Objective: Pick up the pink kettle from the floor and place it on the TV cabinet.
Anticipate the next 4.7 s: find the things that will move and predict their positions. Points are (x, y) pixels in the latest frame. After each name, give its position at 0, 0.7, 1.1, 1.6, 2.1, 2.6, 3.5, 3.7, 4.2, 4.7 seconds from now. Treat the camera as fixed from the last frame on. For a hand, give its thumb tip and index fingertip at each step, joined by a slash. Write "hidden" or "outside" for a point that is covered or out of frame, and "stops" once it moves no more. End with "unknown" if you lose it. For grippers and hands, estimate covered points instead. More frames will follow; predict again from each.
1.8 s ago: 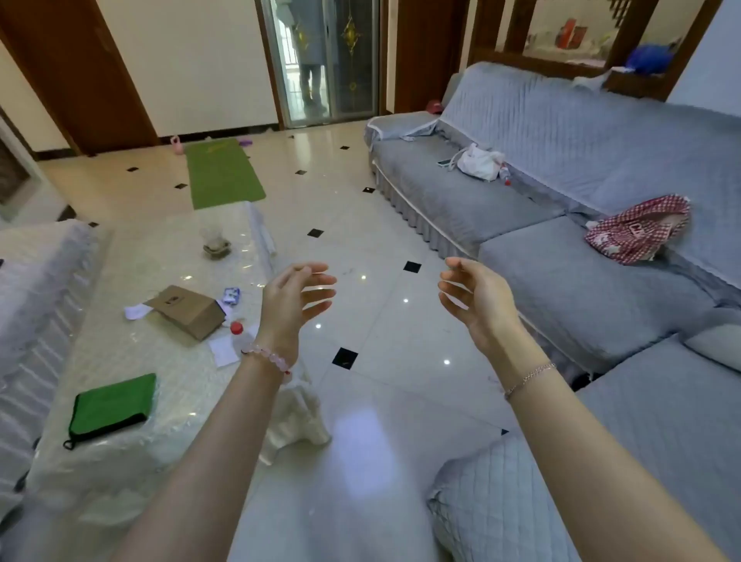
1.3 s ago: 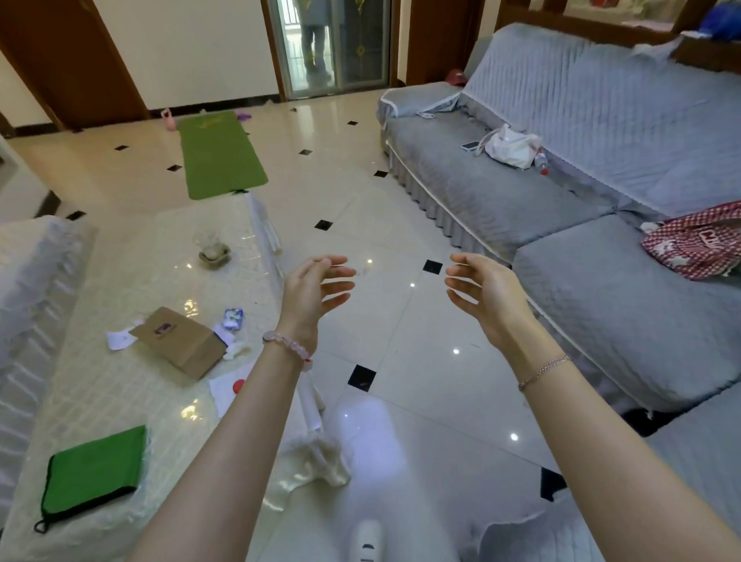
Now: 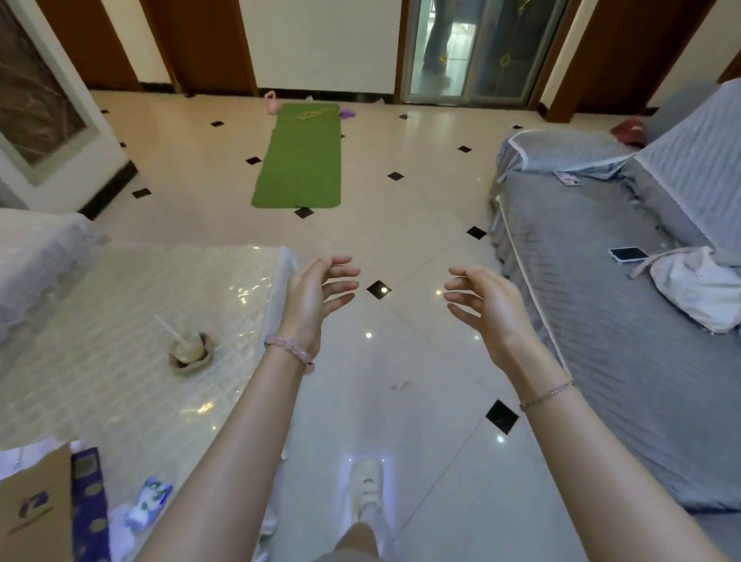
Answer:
left hand: (328, 261)/(350, 260) (332, 131)/(344, 131) (317, 82)/(327, 82) (269, 50)/(278, 50) (224, 37)/(233, 39) (199, 28)/(207, 31) (169, 17)/(175, 18) (173, 16)/(179, 18) (187, 4)/(192, 5) outside
right hand: (463, 275)/(448, 273) (400, 131)/(391, 130) (371, 87)/(366, 86) (315, 57)/(310, 57) (266, 40)/(262, 41) (239, 25)/(234, 26) (202, 26)/(199, 26) (206, 25)/(202, 25) (214, 11)/(211, 11) (223, 4)/(220, 3)

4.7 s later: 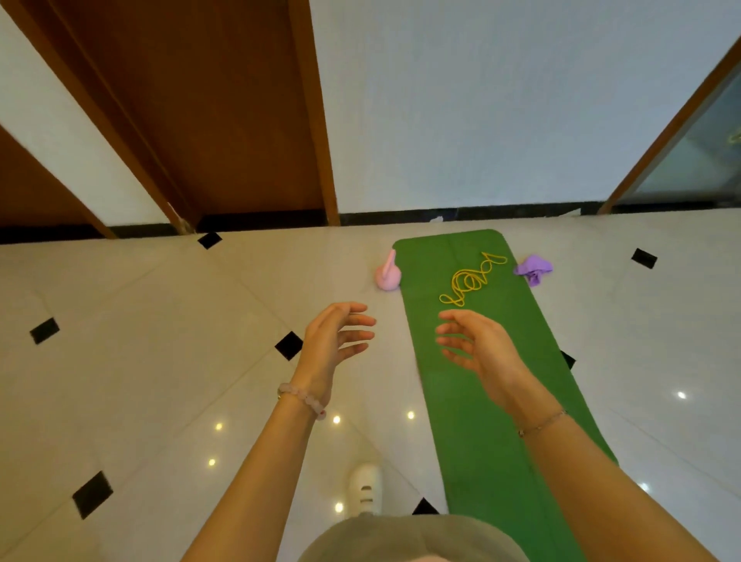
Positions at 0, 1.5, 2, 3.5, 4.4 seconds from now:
pink kettlebell: (389, 273) (389, 273) (389, 273) (407, 149) (454, 215)
left hand: (347, 305)/(367, 309) (373, 219)/(379, 220) (366, 243)/(371, 245) (370, 123)/(377, 128) (443, 132)/(450, 139)
right hand: (450, 316)/(438, 314) (407, 235)/(403, 232) (393, 246)/(390, 254) (417, 117)/(423, 120) (496, 161)/(488, 181)

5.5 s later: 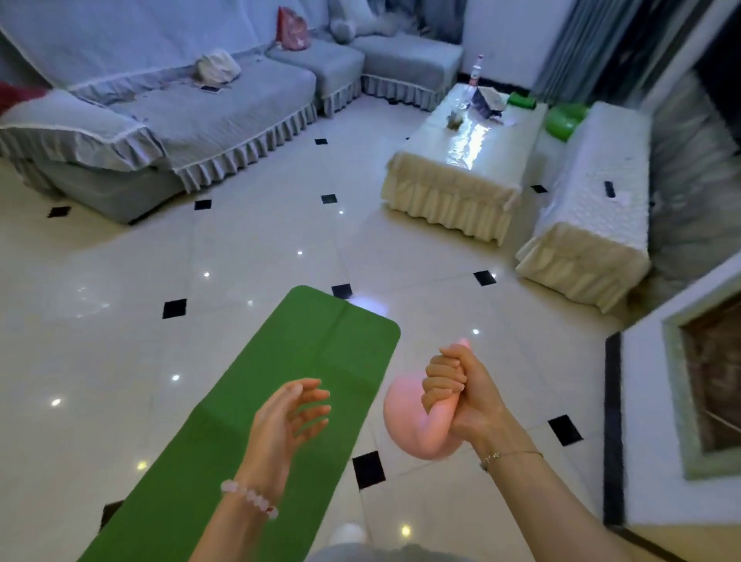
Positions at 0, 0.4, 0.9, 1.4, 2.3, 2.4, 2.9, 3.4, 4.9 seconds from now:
pink kettlebell: (421, 413) (476, 335) (537, 239) (501, 171) (431, 73) (424, 72) (387, 57) (381, 53) (435, 15)
left hand: (302, 387)/(322, 386) (391, 289)/(404, 292) (461, 207)/(471, 208) (439, 148)/(447, 148) (397, 60)/(401, 60) (391, 57)/(395, 57) (351, 34)/(356, 34) (349, 26)/(354, 26) outside
right hand: (438, 356)/(461, 370) (491, 282)/(507, 298) (551, 195)/(555, 215) (509, 137)/(514, 153) (433, 45)/(436, 58) (425, 43)/(429, 56) (390, 31)/(395, 44) (383, 33)/(387, 35) outside/(444, 8)

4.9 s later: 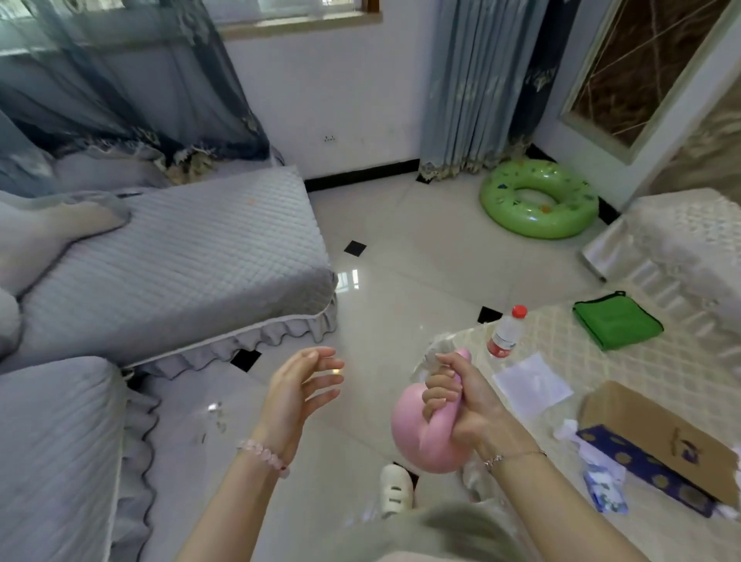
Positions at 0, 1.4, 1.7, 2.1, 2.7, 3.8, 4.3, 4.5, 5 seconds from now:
pink kettlebell: (430, 424) (515, 180) (562, 161) (604, 165) (673, 141) hidden (732, 175) (729, 181) (730, 182)
left hand: (316, 353)/(337, 353) (490, 107)/(498, 107) (548, 94)/(554, 96) (612, 87)/(618, 91) (687, 68)/(691, 74) (718, 98)/(718, 99) (729, 99)/(734, 103) (736, 96)/outside outside
right hand: (429, 361)/(454, 376) (540, 138)/(545, 138) (588, 120)/(594, 125) (635, 127)/(640, 128) (706, 107)/(715, 103) unknown

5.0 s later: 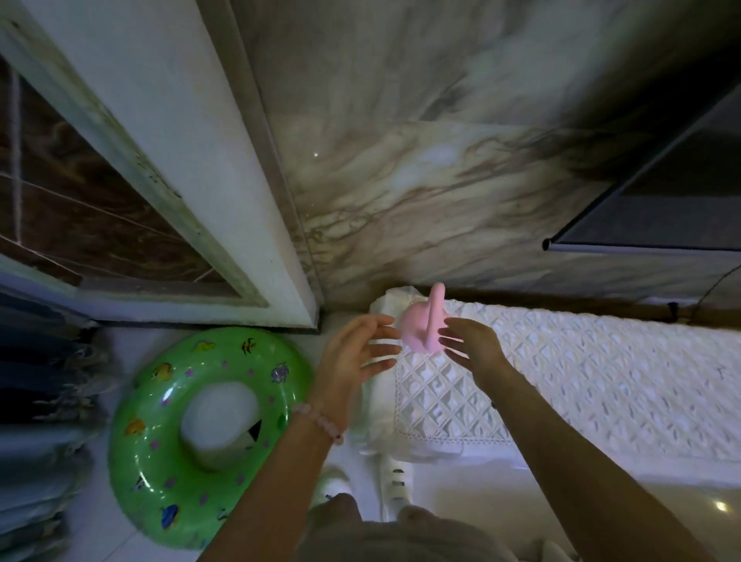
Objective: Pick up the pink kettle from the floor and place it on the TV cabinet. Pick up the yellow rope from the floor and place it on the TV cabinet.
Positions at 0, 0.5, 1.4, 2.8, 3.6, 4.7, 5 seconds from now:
left hand: (373, 320)/(394, 323) (377, 373)/(394, 391) unknown
right hand: (449, 326)/(443, 324) (484, 419)/(470, 402) unknown

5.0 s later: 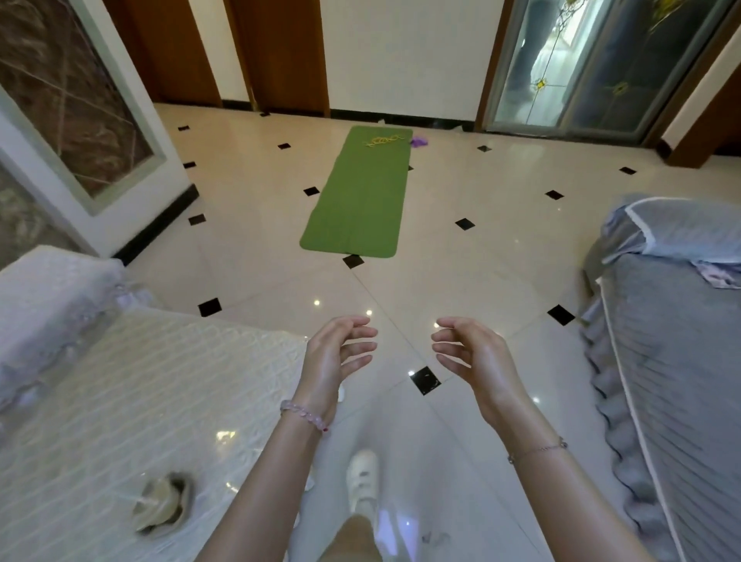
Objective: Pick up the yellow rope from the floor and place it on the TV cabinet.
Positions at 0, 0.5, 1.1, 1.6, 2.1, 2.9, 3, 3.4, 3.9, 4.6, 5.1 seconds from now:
left hand: (352, 322)/(372, 321) (332, 176)/(344, 175) (291, 120)/(300, 119) (266, 97)/(274, 95) (215, 69)/(223, 70) (214, 37)/(220, 36) (218, 36)/(224, 35) (237, 28)/(242, 27) (270, 23)/(274, 23) (323, 20)/(326, 20) (355, 31)/(356, 33)
right hand: (451, 325)/(434, 324) (402, 175)/(390, 176) (343, 118)/(337, 118) (307, 95)/(301, 95) (257, 67)/(250, 67) (244, 37)/(239, 37) (248, 36)/(243, 37) (262, 30)/(257, 29) (295, 28)/(292, 27) (338, 28)/(335, 26) (358, 33)/(358, 32)

